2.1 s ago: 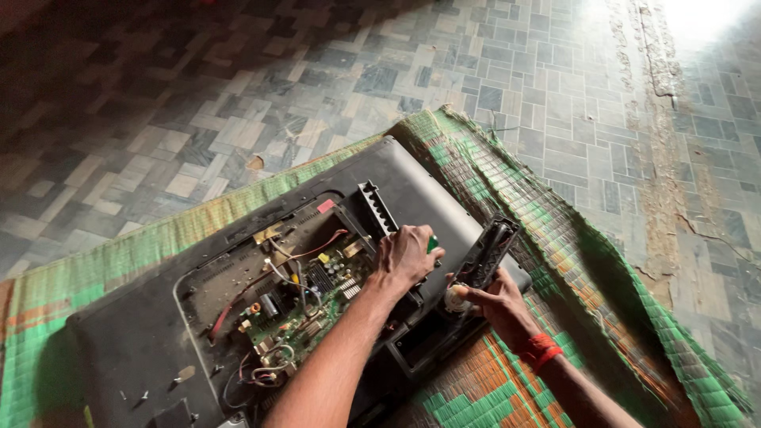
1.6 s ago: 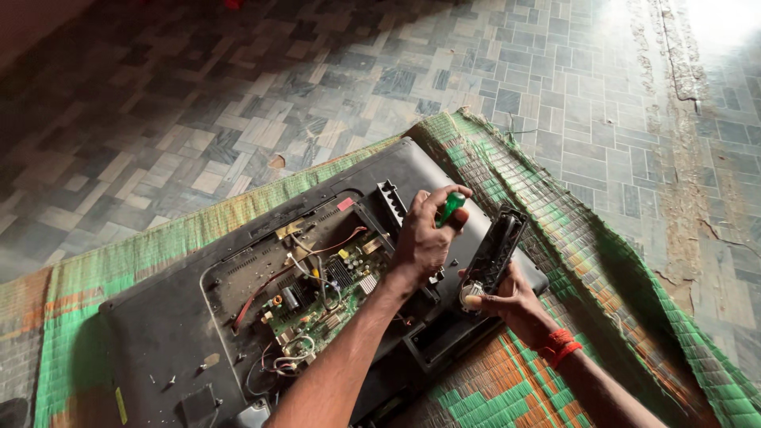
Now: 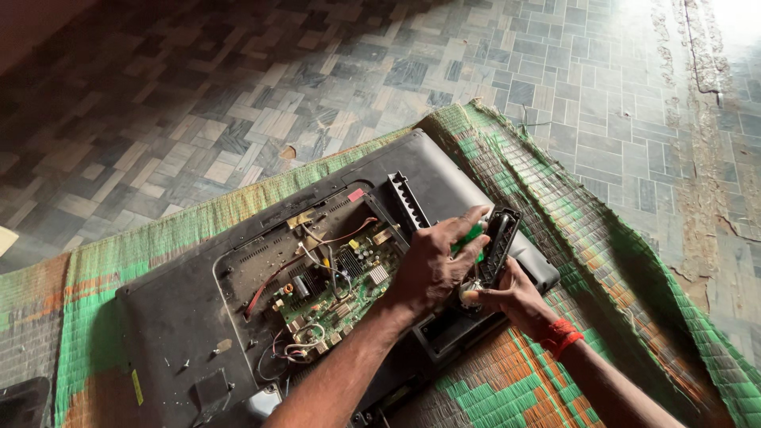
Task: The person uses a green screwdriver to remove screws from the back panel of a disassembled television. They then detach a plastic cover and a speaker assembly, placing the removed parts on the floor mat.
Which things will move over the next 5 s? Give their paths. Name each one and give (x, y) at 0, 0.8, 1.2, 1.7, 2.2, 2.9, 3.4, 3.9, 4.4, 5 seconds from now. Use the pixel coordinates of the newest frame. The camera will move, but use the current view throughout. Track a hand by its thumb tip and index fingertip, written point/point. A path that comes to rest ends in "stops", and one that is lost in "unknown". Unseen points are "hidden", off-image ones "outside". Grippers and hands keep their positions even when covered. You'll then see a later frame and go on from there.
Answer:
green-handled screwdriver: (471, 241) (475, 242) (474, 244) (475, 247) (474, 248) (475, 243) (474, 248) (475, 240) (451, 219) (474, 266)
left hand: (480, 238)/(484, 205) (493, 238)/(495, 209) (487, 244)/(494, 209) (493, 243)/(502, 202) (496, 244)/(500, 204) (486, 239)/(494, 192) (496, 252)/(490, 199) (490, 246)/(492, 192) (469, 215)/(457, 219) (464, 281)/(459, 284)

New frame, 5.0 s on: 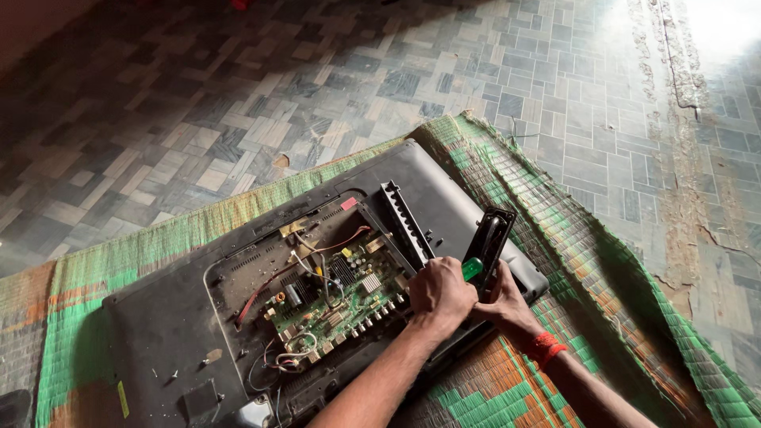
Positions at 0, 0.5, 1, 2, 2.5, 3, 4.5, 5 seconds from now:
green-handled screwdriver: (468, 271) (470, 273) (472, 271) (470, 272) (481, 274) (482, 270) (453, 245) (460, 267)
long black plastic stand piece: (486, 253) (485, 252) (485, 252) (486, 253) (487, 253) (486, 252) (503, 258) (495, 249)
left hand: (459, 286)/(454, 289) (463, 281)/(452, 279) (465, 279)/(456, 286) (465, 280)/(456, 285) (467, 270)/(459, 278) (472, 276)/(464, 282) (437, 244)/(436, 251) (464, 305)/(473, 258)
right hand: (467, 307)/(480, 261) (471, 305)/(482, 263) (470, 304)/(481, 257) (467, 305)/(485, 253) (467, 300)/(483, 254) (468, 303)/(485, 254) (476, 294)/(492, 257) (476, 283)/(481, 249)

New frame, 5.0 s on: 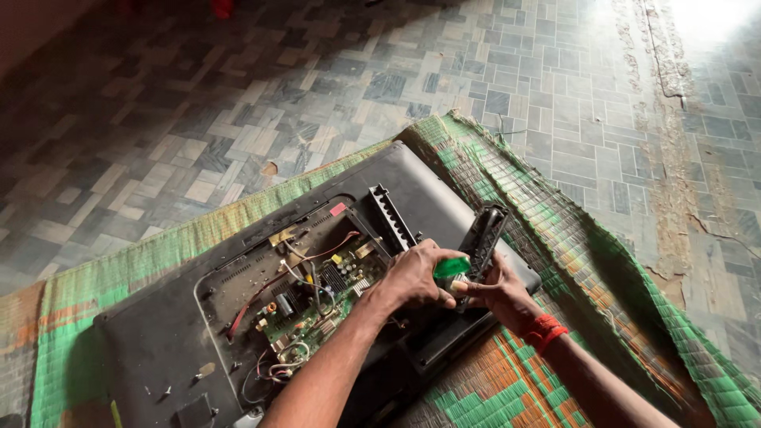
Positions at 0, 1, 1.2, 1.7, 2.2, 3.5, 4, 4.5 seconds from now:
green-handled screwdriver: (447, 269) (429, 244) (434, 242) (451, 237) (448, 232) (456, 288) (464, 300) (464, 302)
long black plastic stand piece: (480, 250) (494, 248) (497, 244) (487, 224) (473, 225) (467, 239) stops
round metal ring: (458, 285) (474, 281) (476, 278) (479, 264) (480, 261) (476, 276) (466, 270) (469, 257)
left hand: (452, 307)/(461, 259) (443, 269)/(432, 248) (447, 267)/(438, 237) (438, 245)/(438, 235) (447, 232)/(438, 233) (446, 300)/(455, 287) (442, 310)/(448, 312) (441, 303)/(446, 308)
right hand: (463, 285)/(467, 250) (482, 282)/(489, 244) (482, 277)/(495, 244) (485, 262)/(491, 226) (485, 259)/(488, 239) (461, 284)/(462, 268) (466, 274)/(466, 267) (467, 257)/(463, 250)

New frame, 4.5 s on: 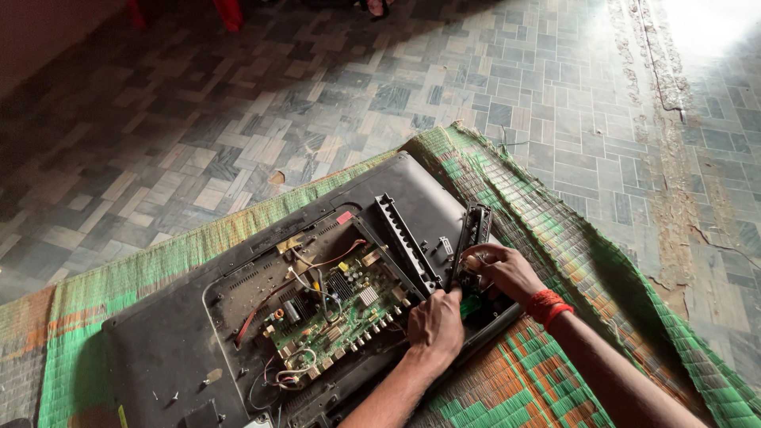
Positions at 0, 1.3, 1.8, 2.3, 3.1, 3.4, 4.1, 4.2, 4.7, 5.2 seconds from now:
green-handled screwdriver: (467, 307) (467, 307) (468, 310) (470, 311) (464, 300) (437, 267) (331, 230) (317, 232) (207, 273) (147, 274)
round metal ring: (472, 262) (463, 243) (450, 244) stops
left hand: (444, 307)/(450, 312) (446, 307)/(447, 292) (447, 307)/(448, 292) (447, 310)/(449, 297) (442, 307)/(447, 291) (455, 266)/(440, 270) (331, 232)/(332, 202) (313, 233)/(314, 204) (198, 263)/(186, 237) (123, 259)/(115, 239)
right hand: (470, 262)/(466, 255) (464, 232)/(472, 235) (465, 235)/(472, 237) (458, 244)/(469, 244) (490, 241)/(492, 244) (469, 262)/(475, 260) (367, 270)/(361, 259) (355, 268)/(356, 254) (290, 317)/(273, 288) (316, 269)/(305, 254)

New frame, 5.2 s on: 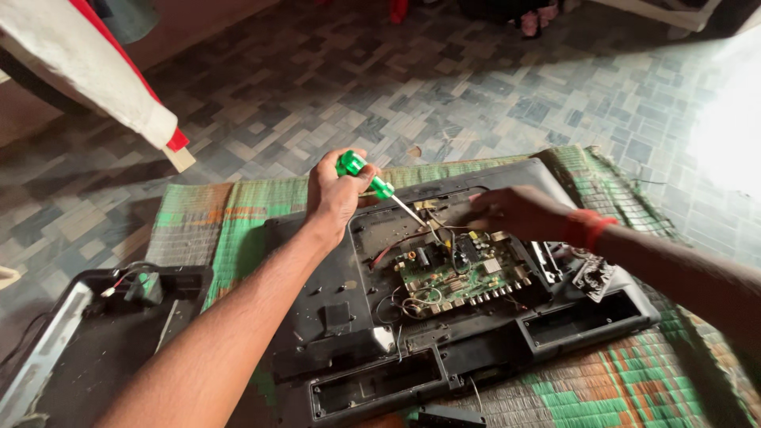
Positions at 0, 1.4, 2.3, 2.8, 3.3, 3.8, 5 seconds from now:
green-handled screwdriver: (377, 185) (441, 206) (504, 237) (552, 220) (630, 211) (665, 203) (692, 181)
long black plastic stand piece: (598, 269) (566, 254) (583, 245) (587, 260) (603, 256) hidden (644, 243)
left hand: (370, 169)/(364, 155) (443, 194)/(440, 184) (514, 226)/(519, 219) (567, 210)/(562, 199) (642, 204)/(644, 195) (667, 200)/(665, 186) (688, 184)/(704, 163)
right hand: (477, 229)/(467, 216) (552, 245)/(550, 223) (518, 255)/(531, 224) (542, 274)/(555, 244) (562, 274)/(582, 254) (575, 272)/(589, 245) (603, 259)/(611, 231)

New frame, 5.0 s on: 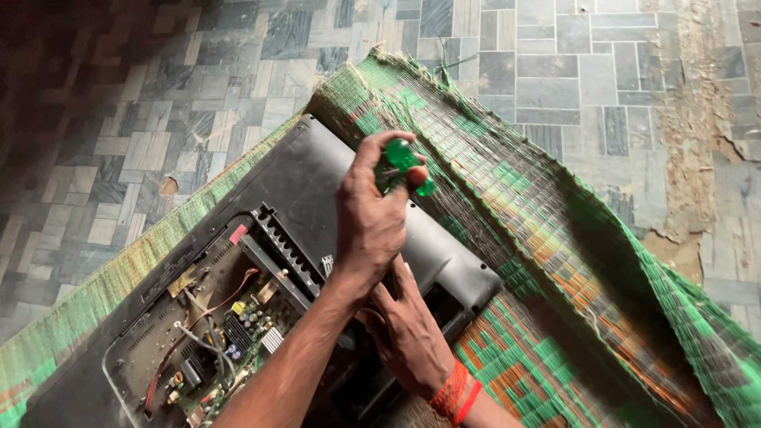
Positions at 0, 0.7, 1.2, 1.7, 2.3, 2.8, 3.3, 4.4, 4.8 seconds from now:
green-handled screwdriver: (410, 170) (397, 178) (492, 237) (509, 255) (523, 297) hidden hidden (518, 267) (524, 275)
long black plastic stand piece: (390, 285) (394, 263) (392, 274) stops
left hand: (411, 173)/(412, 137) (401, 180)/(397, 143) (502, 239)/(515, 198) (509, 261)/(533, 221) (527, 290)/(545, 261) (543, 298)/(553, 270) (544, 290)/(512, 288) (530, 280)/(563, 245) (527, 287)/(573, 257)
right hand: (360, 318)/(358, 271) (378, 323)/(388, 274) (471, 317)/(482, 292) (530, 294)/(543, 277) (525, 292)/(546, 259) (525, 294)/(543, 257) (525, 294)/(540, 260) (524, 294)/(541, 254) (527, 293)/(542, 251)

